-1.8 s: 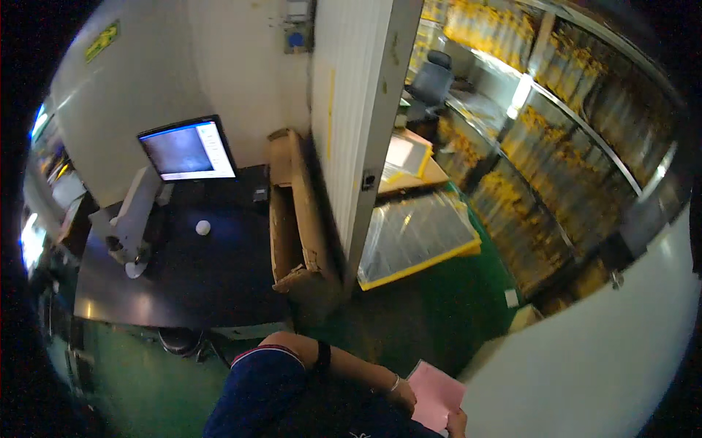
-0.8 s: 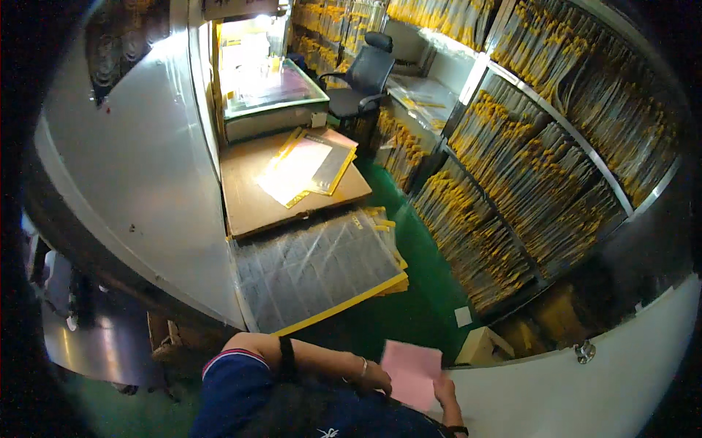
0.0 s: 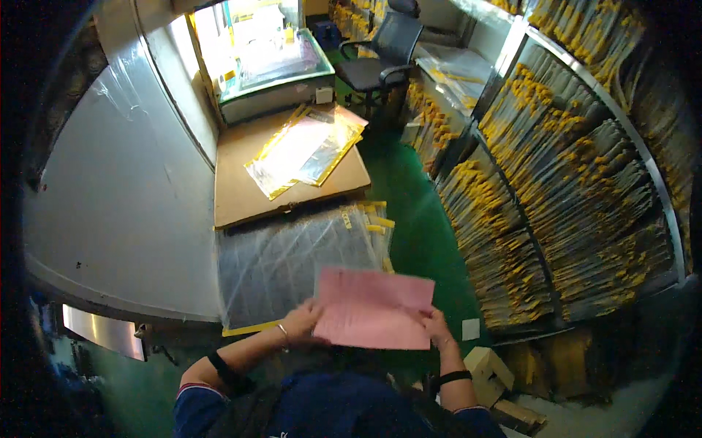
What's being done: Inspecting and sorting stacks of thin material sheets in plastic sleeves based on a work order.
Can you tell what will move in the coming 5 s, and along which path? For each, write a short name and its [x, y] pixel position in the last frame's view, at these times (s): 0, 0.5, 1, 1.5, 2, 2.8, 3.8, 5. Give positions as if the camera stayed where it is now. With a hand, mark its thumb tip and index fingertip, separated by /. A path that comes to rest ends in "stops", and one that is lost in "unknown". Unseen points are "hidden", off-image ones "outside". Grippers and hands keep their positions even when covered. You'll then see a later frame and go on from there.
pink work order sheet: [374, 310] [409, 214] [394, 176] [389, 164] [392, 158] [352, 148] [339, 150] [355, 151]
left hand: [326, 339]/[325, 303] [330, 214]/[314, 190] [308, 147]/[299, 132] [286, 135]/[292, 124] [280, 124]/[283, 114] [286, 127]/[245, 115] [316, 157]/[300, 130] [329, 161]/[315, 129]
right hand: [415, 314]/[413, 307] [440, 242]/[441, 231] [445, 229]/[448, 214] [442, 211]/[443, 197] [441, 219]/[444, 199] [437, 211]/[434, 196] [429, 213]/[427, 172] [427, 212]/[430, 177]

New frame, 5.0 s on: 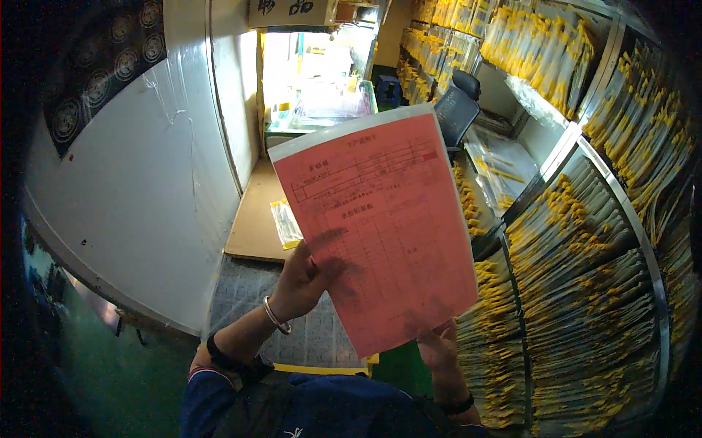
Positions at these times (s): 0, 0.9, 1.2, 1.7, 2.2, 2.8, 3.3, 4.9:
pink work order sheet: [378, 230] [376, 229] [373, 230] [247, 204] [273, 243] [313, 212] stops
large yellow-edged sleeve 30217: [269, 323] [269, 323] [269, 323] [269, 323] [269, 323] [295, 326] [294, 325] [282, 353]
left hand: [338, 266]/[334, 230] [338, 269]/[335, 234] [337, 269]/[333, 234] [238, 224]/[243, 218] [265, 249]/[267, 249] [302, 365]/[297, 375] [295, 378]/[300, 383] [290, 334]/[292, 325]
right hand: [417, 332]/[432, 299] [420, 331]/[432, 301] [418, 329]/[431, 301] [444, 319]/[446, 303] [417, 340]/[418, 334] [377, 347]/[377, 346] [362, 357]/[373, 356] [360, 328]/[360, 322]

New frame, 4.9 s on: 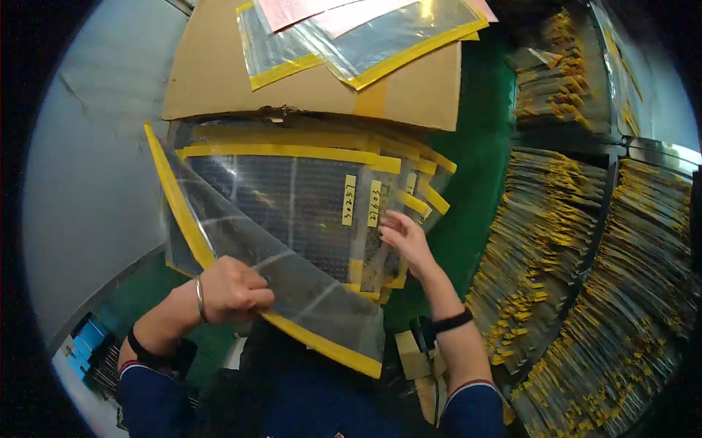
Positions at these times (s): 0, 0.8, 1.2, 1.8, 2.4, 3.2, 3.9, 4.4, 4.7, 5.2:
large yellow-edged sleeve 30217: [263, 268] [219, 283] [218, 276] [208, 264] [195, 270] [195, 271] [197, 251] [191, 254] stops
yellow-edged sleeve 30257: [285, 208] [248, 249] [256, 263] [220, 248] [203, 254] [204, 260] [204, 251] [205, 245] [202, 252] [209, 248]
yellow-edged sleeve 27605: [378, 224] [378, 224] [378, 224] [280, 256] [261, 272] [231, 273] hidden hidden hidden hidden
yellow-edged sleeve 30244: hidden hidden hidden [269, 187] [280, 200] [250, 263] [246, 258] [220, 247] [216, 254] [223, 249]
yellow-edged sleeve with label ending 63: hidden hidden hidden hidden hidden [274, 205] [272, 233] [269, 266] [264, 271] [251, 283]
yellow-edged sleeve 30170: hidden hidden hidden hidden hidden hidden [256, 170] [256, 170] [261, 187] [258, 224]
left hand: [255, 310]/[254, 301] [240, 281]/[253, 259] [250, 308]/[249, 303] [253, 294]/[255, 286] [238, 315]/[238, 308] [232, 309]/[245, 299] [239, 302]/[260, 273] [230, 309]/[246, 297] [229, 317]/[244, 301] [235, 306]/[245, 294]
right hand: [385, 235]/[387, 218] [337, 319]/[341, 316] [377, 201]/[379, 182] [325, 314]/[311, 305] [360, 150]/[371, 141] [335, 205]/[332, 200] [316, 254]/[306, 248] [364, 166]/[371, 157] [371, 155]/[388, 147] [305, 268]/[292, 261]

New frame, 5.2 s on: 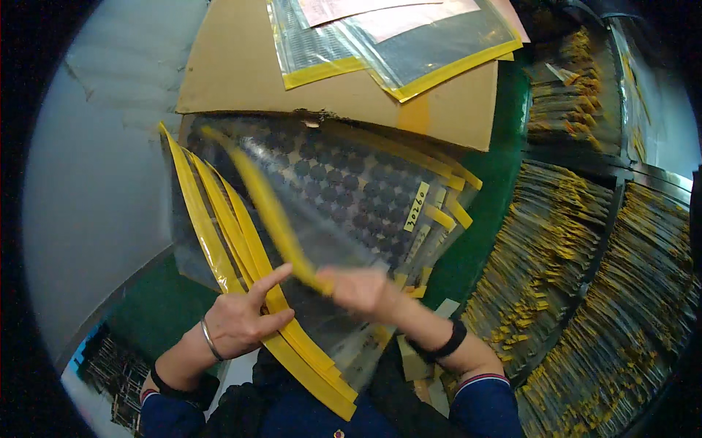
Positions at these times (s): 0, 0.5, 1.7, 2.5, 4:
large yellow-edged sleeve 30217: [228, 283] [219, 289] [224, 278] [224, 287] [198, 203]
yellow-edged sleeve 30170: [307, 246] [278, 280] [233, 242] [236, 245] hidden
yellow-edged sleeve with black circles 30260: [335, 192] [318, 205] [298, 267] [300, 273] [234, 215]
yellow-edged sleeve 29239: hidden hidden [353, 227] [329, 232] [279, 247]
yellow-edged sleeve 30232: hidden hidden [391, 181] [391, 181] [320, 289]
left hand: [271, 327]/[283, 315] [253, 344]/[259, 338] [256, 338]/[264, 330] [262, 340]/[270, 336] [271, 295]/[285, 252]
right hand: [340, 284]/[328, 277] [428, 176]/[439, 165] [295, 353]/[288, 341] [371, 254]/[371, 246] [395, 189]/[398, 180]

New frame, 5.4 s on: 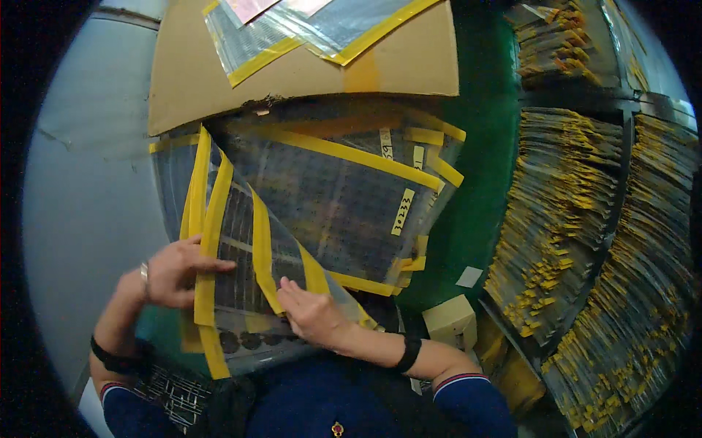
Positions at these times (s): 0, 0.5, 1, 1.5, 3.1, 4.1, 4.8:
large yellow-edged sleeve 30217: [173, 203] [176, 182] [173, 197] [174, 232] [182, 247] [186, 238] [183, 235]
yellow-edged sleeve with black circles 30260: [200, 214] [194, 192] [188, 193] [188, 203] [197, 205] hidden hidden
yellow-edged sleeve 29239: [228, 257] [211, 263] [216, 278] [220, 288] [231, 298] hidden hidden
yellow-edged sleeve 30232: [315, 279] [306, 291] [319, 296] hidden hidden hidden hidden
yellow-edged sleeve with dark striped sheet: [280, 268] [261, 270] [265, 278] hidden hidden hidden hidden
yellow-edged sleeve 30233: [329, 208] [329, 208] [322, 210] [289, 264] [289, 269] [222, 243] hidden
orange-edged sleeve 5859: [367, 137] [367, 137] [367, 137] [367, 137] [318, 193] [276, 264] [280, 272]
yellow-edged sleeve 25231: [419, 157] [419, 157] [419, 157] [419, 157] [419, 157] [419, 157] [320, 187]
left hand: [207, 288]/[230, 263] [248, 261]/[259, 231] [257, 276]/[259, 231] [248, 273]/[265, 224] [250, 278]/[259, 241] [246, 257]/[238, 263] [238, 270]/[244, 264]
right hand: [292, 304]/[284, 289] [253, 320]/[250, 306] [411, 198]/[419, 182] [319, 353]/[320, 336] [409, 121]/[405, 133] [305, 343]/[293, 318] [425, 162]/[427, 161]

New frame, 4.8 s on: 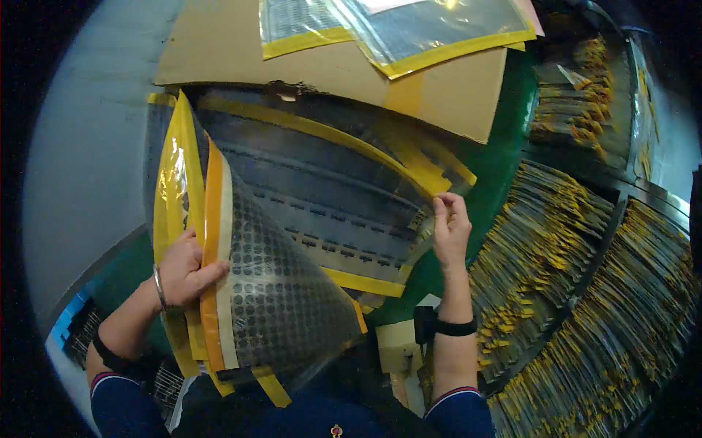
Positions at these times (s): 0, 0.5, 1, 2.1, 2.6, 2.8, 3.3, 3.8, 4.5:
large yellow-edged sleeve 30217: [167, 214] [172, 214] [174, 204] [178, 197] [288, 245] [285, 248] [293, 213] [260, 261] [186, 231]
orange-edged sleeve 5859: [269, 279] [269, 278] [216, 334] [201, 314] [368, 170] [372, 164] [368, 172] [314, 233] [253, 345]
yellow-edged sleeve 25231: [329, 197] [327, 227] [288, 289] [292, 300] [405, 203] [414, 200] [425, 217] [364, 266] [304, 283]
yellow-edged sleeve with dotted sheet 29718: [432, 233] [432, 233] [432, 233] [397, 260] [503, 388] [451, 391] [321, 317] [221, 262] [221, 262]
yellow-edged sleeve 30248: hidden hidden hidden [464, 219] [464, 219] [464, 219] [464, 219] [464, 219] [356, 187]
left hand: [224, 269]/[229, 261] [233, 260]/[226, 260] [232, 259]/[226, 254] [235, 242]/[228, 241] [339, 152]/[333, 159] [342, 151]/[336, 158] [331, 159]/[325, 164] [296, 199]/[284, 199] [249, 267]/[241, 269]
right hand: [437, 199]/[439, 198] [362, 281]/[347, 278] [399, 227]/[408, 209] [448, 345]/[458, 323] [531, 419]/[533, 415] [529, 409]/[529, 405] [379, 323]/[372, 303] [353, 379]/[346, 353] [432, 177]/[441, 170]

